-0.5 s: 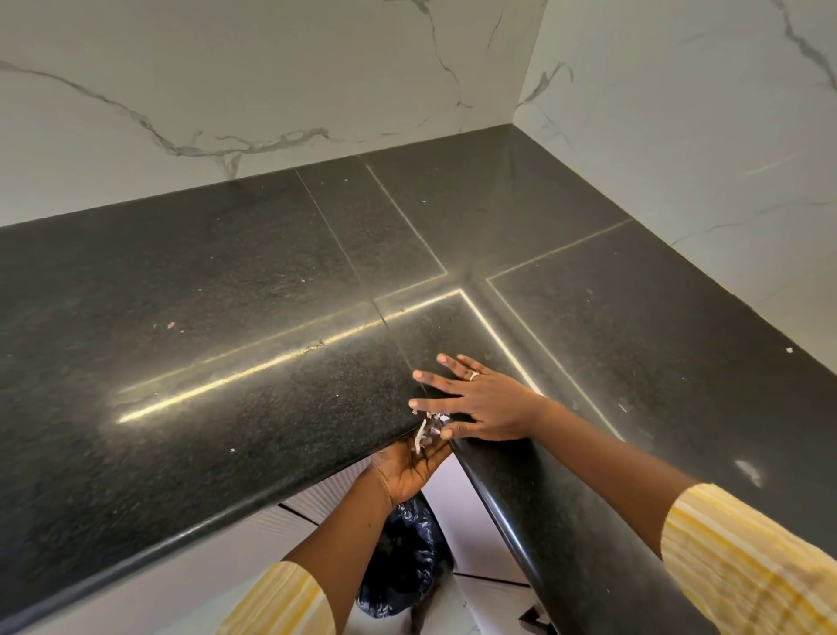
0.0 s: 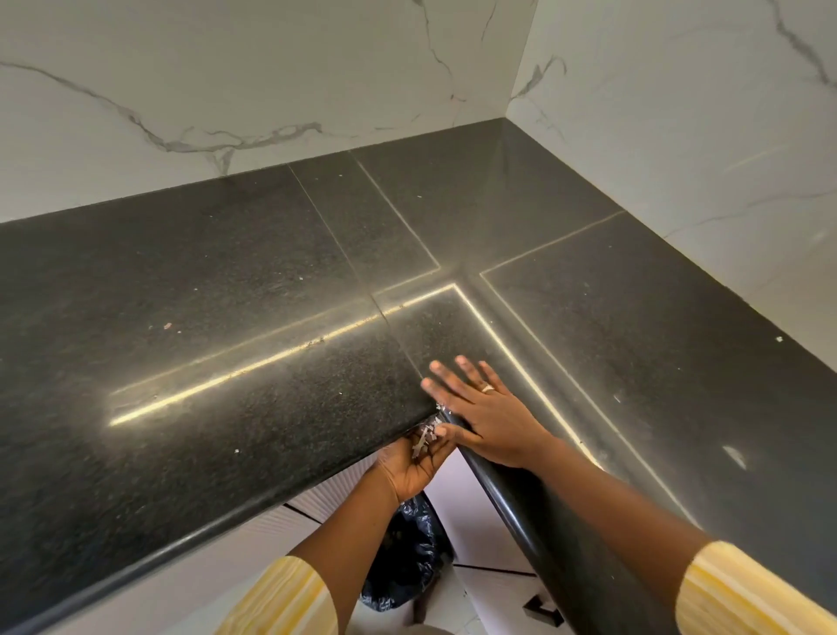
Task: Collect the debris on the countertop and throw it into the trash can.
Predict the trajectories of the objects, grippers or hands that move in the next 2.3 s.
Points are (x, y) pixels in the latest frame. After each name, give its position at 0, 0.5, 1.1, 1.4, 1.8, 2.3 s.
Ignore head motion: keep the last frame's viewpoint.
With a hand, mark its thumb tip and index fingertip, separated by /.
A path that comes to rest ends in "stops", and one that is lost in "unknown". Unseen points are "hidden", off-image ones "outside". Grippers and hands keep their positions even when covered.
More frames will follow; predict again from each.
bunch of peel scraps: (426, 435) (427, 439) (427, 448) (408, 515) (390, 550) (382, 546)
left hand: (426, 413)/(458, 418) (426, 417)/(452, 413) (423, 430)/(450, 432) (403, 495)/(425, 493) (372, 536)/(400, 533) (366, 530)/(391, 541)
right hand: (435, 427)/(425, 375) (440, 448)/(434, 415) (437, 489)/(434, 468) (406, 563)/(403, 551) (396, 570)/(386, 568) (385, 554)/(386, 540)

